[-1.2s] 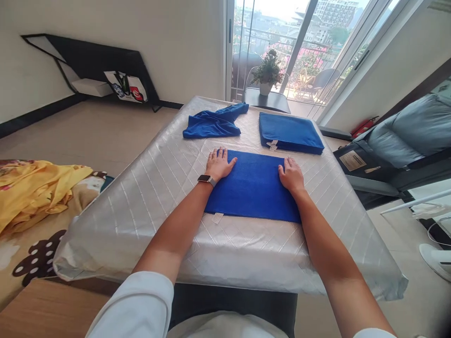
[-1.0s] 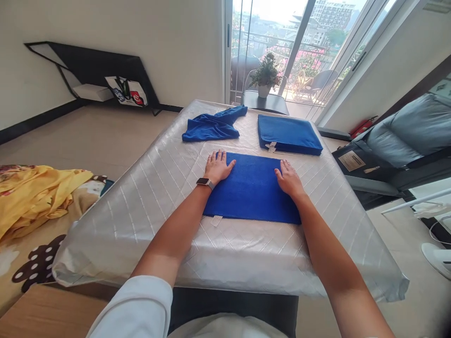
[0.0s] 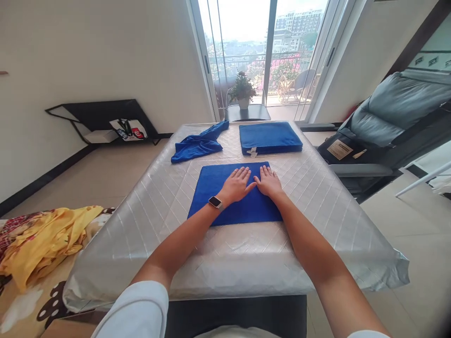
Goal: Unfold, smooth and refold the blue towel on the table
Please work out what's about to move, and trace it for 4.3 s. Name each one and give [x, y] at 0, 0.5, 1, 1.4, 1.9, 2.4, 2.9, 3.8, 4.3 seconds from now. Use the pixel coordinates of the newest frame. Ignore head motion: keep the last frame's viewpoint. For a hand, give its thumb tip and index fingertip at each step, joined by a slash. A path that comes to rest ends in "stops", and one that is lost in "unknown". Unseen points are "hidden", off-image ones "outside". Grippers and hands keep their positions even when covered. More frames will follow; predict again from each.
left hand: [253, 181]/[250, 170] [243, 175]/[237, 168] [219, 178]/[210, 171] [218, 178]/[210, 171] [217, 179]/[207, 171] [272, 194]/[269, 181] [223, 191]/[216, 180] [220, 193]/[213, 182] [220, 193]/[213, 182]
right hand: [256, 176]/[261, 167] [256, 175]/[261, 167] [256, 175]/[262, 166] [258, 177]/[263, 168] [258, 186]/[266, 176] [262, 190]/[264, 177] [258, 186]/[265, 176] [262, 196]/[267, 184] [264, 211]/[270, 197]

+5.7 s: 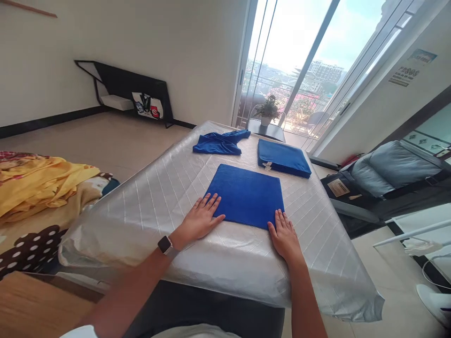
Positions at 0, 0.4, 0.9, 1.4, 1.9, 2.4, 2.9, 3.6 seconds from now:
left hand: [224, 214]/[221, 197] [218, 213]/[218, 199] [217, 214]/[218, 199] [216, 214]/[218, 199] [216, 214]/[218, 199] [236, 213]/[233, 195] [278, 201]/[275, 191] [225, 180]/[219, 172]
right hand: [270, 223]/[276, 211] [270, 223]/[275, 212] [269, 223]/[275, 212] [270, 225]/[275, 213] [267, 196]/[273, 189] stops

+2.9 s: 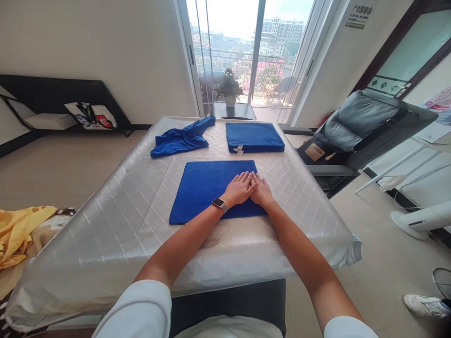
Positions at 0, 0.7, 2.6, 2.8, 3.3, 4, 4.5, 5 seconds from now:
left hand: [255, 185]/[251, 175] [195, 180]/[188, 173] [267, 191]/[264, 194] [254, 182]/[257, 178] [249, 182]/[252, 174] [255, 189]/[258, 175] [251, 189]/[252, 179] [236, 181]/[233, 173]
right hand: [248, 186]/[249, 175] [246, 183]/[250, 175] [248, 186]/[248, 175] [249, 186]/[248, 175] [251, 181]/[249, 173] [251, 171]/[248, 171] [251, 179]/[249, 172] [248, 182]/[251, 173]

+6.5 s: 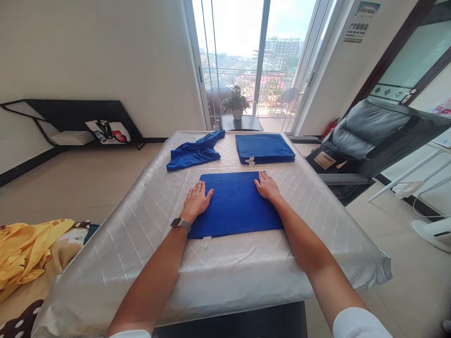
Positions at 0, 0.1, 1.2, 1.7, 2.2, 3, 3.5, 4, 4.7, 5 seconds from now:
left hand: [211, 191]/[203, 183] [211, 191]/[203, 183] [258, 182]/[254, 174] [212, 181]/[205, 175] stops

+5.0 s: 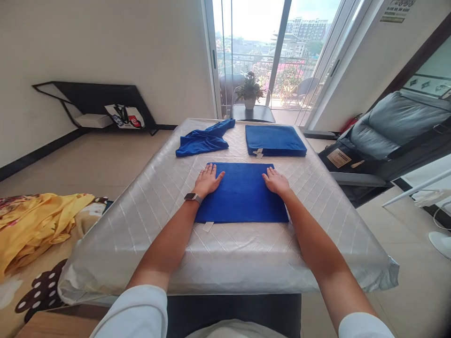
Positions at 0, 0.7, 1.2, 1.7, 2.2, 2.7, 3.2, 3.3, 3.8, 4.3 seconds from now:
left hand: [224, 172]/[215, 166] [223, 173]/[214, 166] [234, 169]/[220, 163] [272, 171]/[272, 167] [223, 170]/[215, 164] stops

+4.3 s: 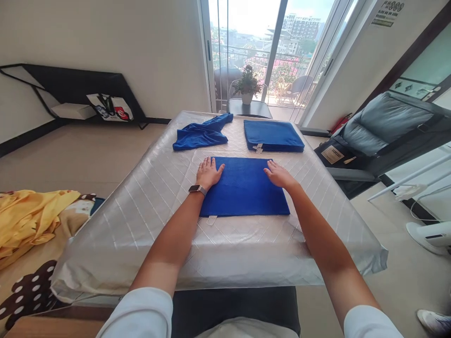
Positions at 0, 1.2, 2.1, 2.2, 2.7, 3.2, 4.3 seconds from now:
left hand: [223, 165]/[213, 158] [276, 177]/[272, 169] [224, 172]/[214, 165] [224, 172]/[214, 165] [223, 172]/[213, 162] [281, 196]/[279, 182] [227, 198]/[220, 183]
right hand: [265, 169]/[267, 162] [266, 181]/[266, 169] [265, 178]/[268, 170] [266, 179]/[268, 170] [269, 190]/[272, 180] [270, 192]/[270, 181] [270, 199]/[272, 188]

